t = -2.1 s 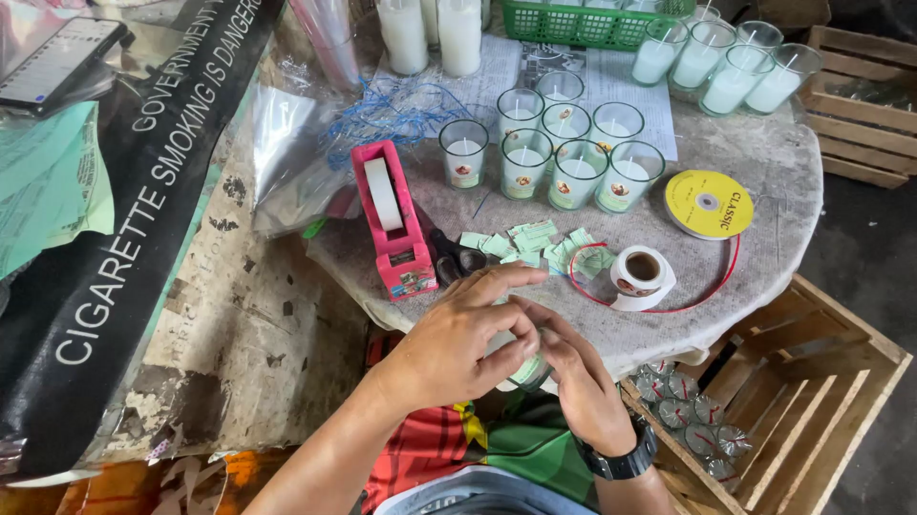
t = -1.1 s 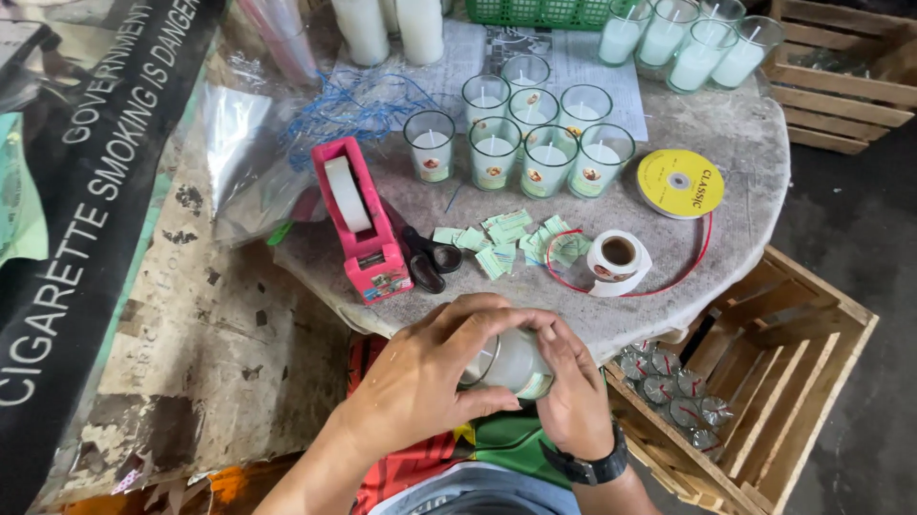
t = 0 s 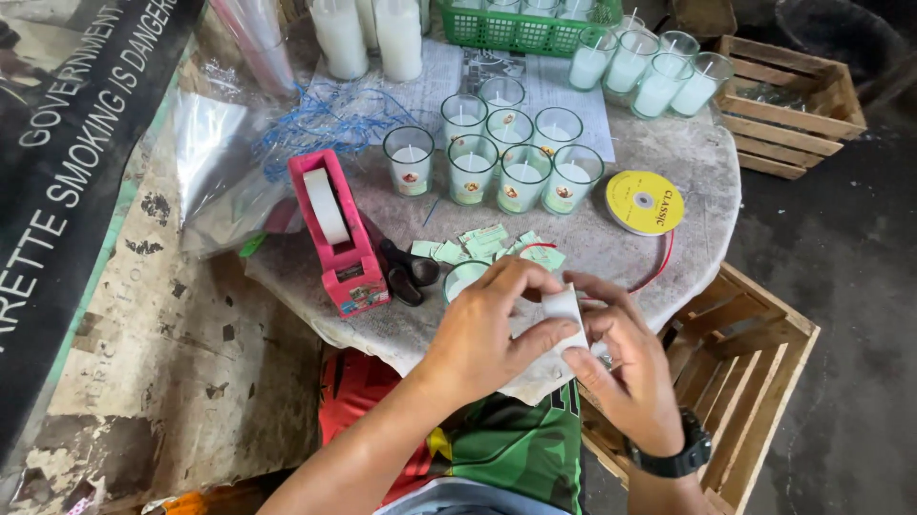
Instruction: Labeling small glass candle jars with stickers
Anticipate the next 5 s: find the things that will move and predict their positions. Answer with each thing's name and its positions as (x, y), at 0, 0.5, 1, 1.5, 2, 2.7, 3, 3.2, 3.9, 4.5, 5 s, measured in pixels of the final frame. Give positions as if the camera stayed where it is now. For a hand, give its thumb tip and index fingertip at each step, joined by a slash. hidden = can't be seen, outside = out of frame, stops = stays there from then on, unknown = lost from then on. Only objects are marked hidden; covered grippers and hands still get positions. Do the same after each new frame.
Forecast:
white sticker roll: (563, 318) (542, 366) (537, 378) (517, 380) (517, 384) (528, 378) (529, 377) (525, 377) (516, 375) (521, 375) (553, 354)
round picture sticker: hidden hidden hidden hidden (525, 416) (518, 377) (518, 377) (519, 381) hidden hidden hidden
left hand: (571, 327)/(554, 295) (531, 307)/(516, 317) (557, 405)/(546, 352) (478, 359)/(483, 333) (501, 365)/(507, 335) (536, 405)/(510, 378) (521, 397)/(509, 391) (524, 401)/(513, 375) (522, 405)/(513, 384) (527, 402)/(518, 382) (474, 369)/(478, 356)
right hand: (569, 349)/(569, 342) (543, 417)/(555, 402) (561, 404)/(549, 400) (546, 405)/(545, 407) (529, 427)/(530, 411) (529, 420)/(533, 391) (529, 408)/(535, 395) (525, 413)/(532, 395) (522, 413)/(525, 393) (529, 405)/(536, 396) (549, 386)/(565, 370)

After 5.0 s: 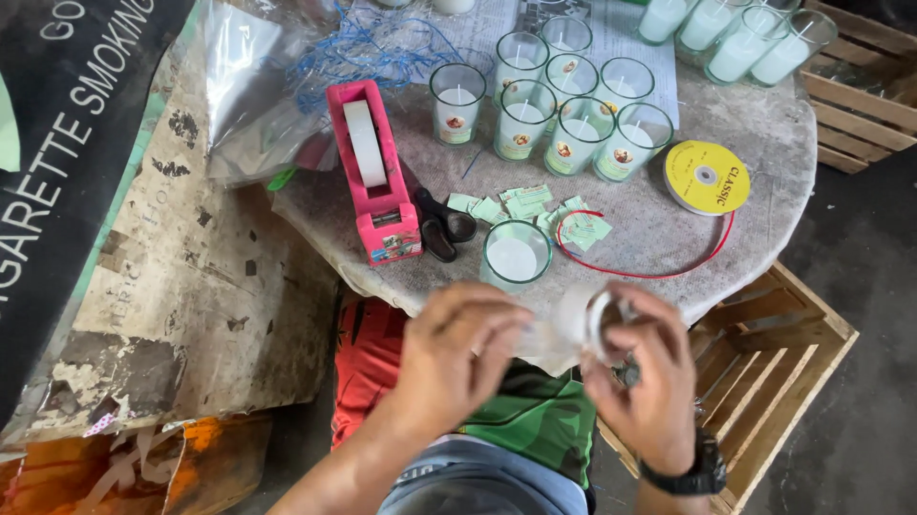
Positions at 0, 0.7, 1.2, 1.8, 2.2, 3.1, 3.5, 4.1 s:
small glass candle jar: (514, 256) (514, 256) (514, 256) (511, 261) (536, 315) (526, 319) (526, 316) (527, 324)
white sticker roll: (596, 323) (629, 230) stops
round picture sticker: hidden (533, 389) (544, 340) (471, 305) (525, 321) (530, 316) (529, 319) (531, 324)
left hand: (520, 327)/(525, 314) (538, 401)/(539, 309) (519, 364)/(519, 331) (455, 310)/(452, 311) (519, 316)/(515, 316) (515, 309)/(507, 313) (511, 314)/(498, 316) (517, 316)/(484, 297)
right hand: (589, 355)/(608, 341) (573, 364)/(534, 390) (565, 352)/(551, 354) (493, 294)/(531, 227) (547, 326)/(539, 262) (576, 304)/(534, 262) (530, 321)/(537, 269) (591, 324)/(527, 287)

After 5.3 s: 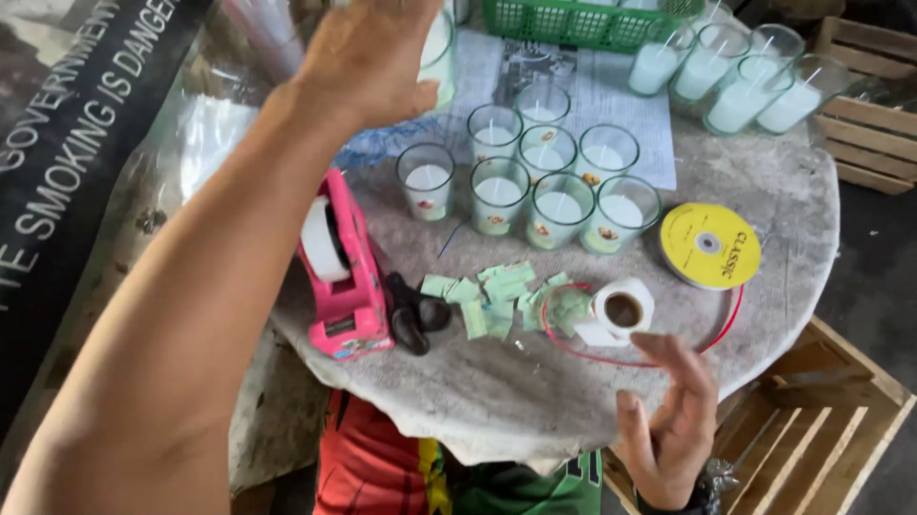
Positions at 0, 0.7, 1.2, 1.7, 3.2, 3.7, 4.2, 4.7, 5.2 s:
small glass candle jar: (658, 60) (658, 60) (658, 60) (682, 64) hidden hidden (491, 380) (515, 381) (516, 375)
right hand: (633, 394)/(678, 343) (696, 329)/(697, 306) (668, 92)/(695, 46) (683, 78)/(708, 69) unknown

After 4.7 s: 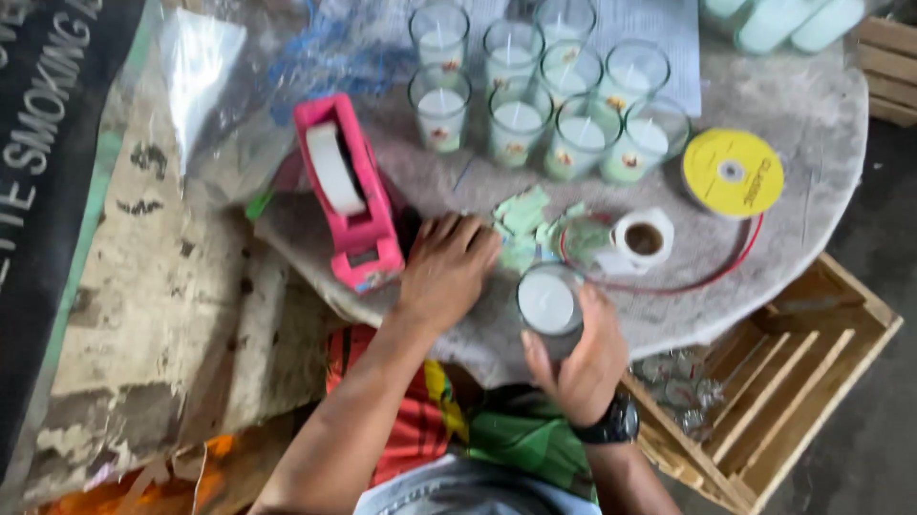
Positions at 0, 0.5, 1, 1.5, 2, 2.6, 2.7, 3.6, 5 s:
small glass candle jar: (550, 306) (555, 305) (550, 311) (532, 308) (503, 336) (554, 313) (559, 313) (581, 292) (579, 305)
left hand: (497, 248)/(487, 245) (507, 253)/(497, 250) (493, 270)/(497, 262) (486, 272)/(482, 273) (478, 284)/(476, 272) (497, 278)/(498, 269) (504, 280)/(501, 272) (541, 329)/(542, 320) (552, 334)/(557, 310)
right hand: (530, 335)/(586, 290) (527, 336)/(593, 282) (527, 336)/(595, 289) (515, 338)/(587, 290) (499, 354)/(558, 321) (528, 343)/(585, 293) (531, 345)/(588, 290) (582, 321)/(608, 277) (565, 328)/(589, 264)

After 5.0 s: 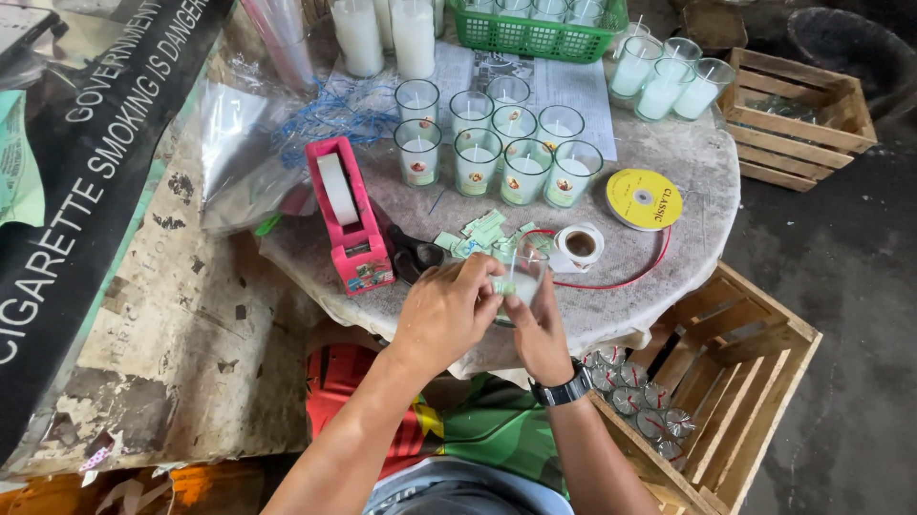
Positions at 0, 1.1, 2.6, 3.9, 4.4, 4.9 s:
small green paper label: (500, 285) hidden (488, 300) (495, 289) (506, 298) (500, 285)
left hand: (496, 295)/(497, 273) (459, 421)/(457, 397) (470, 286)/(469, 271) (481, 290)/(493, 266) (483, 290)/(482, 279) (490, 289)/(490, 280)
right hand: (508, 296)/(525, 251) (521, 292)/(526, 252) (496, 309)/(532, 247) (537, 285)/(542, 245) (513, 287)/(542, 240) (542, 289)/(535, 244)

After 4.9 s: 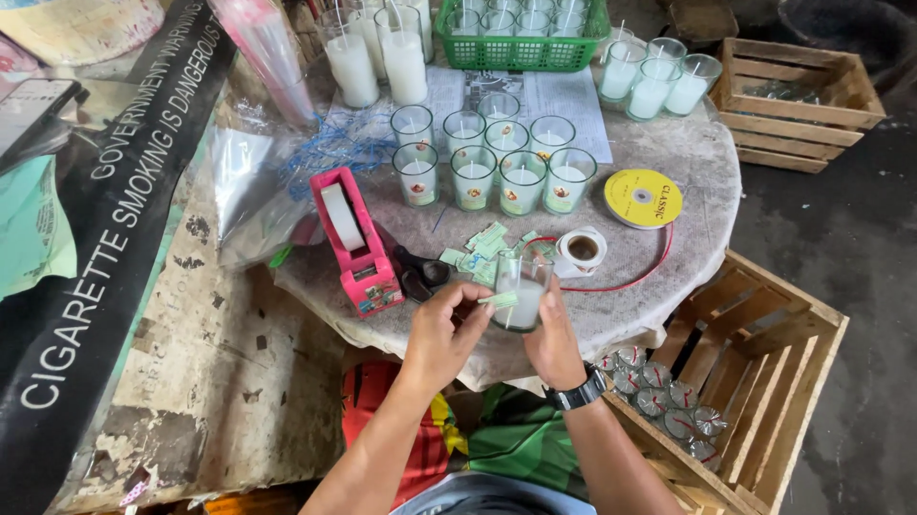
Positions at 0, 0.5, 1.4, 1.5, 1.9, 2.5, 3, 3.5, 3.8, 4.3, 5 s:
left hand: (490, 305)/(490, 296) (499, 309)/(491, 297) (496, 305)/(489, 312) (501, 310)/(495, 319) (497, 314)/(481, 289) (496, 299)/(484, 307) (510, 306)/(493, 309) (494, 310)/(482, 312) (354, 258)/(330, 272) (337, 250)/(344, 258) (373, 294)/(365, 306)
right hand: (541, 300)/(532, 257) (514, 308)/(536, 256) (497, 328)/(540, 254) (498, 325)/(538, 255) (493, 322)/(528, 254) (509, 319)/(531, 263) stops

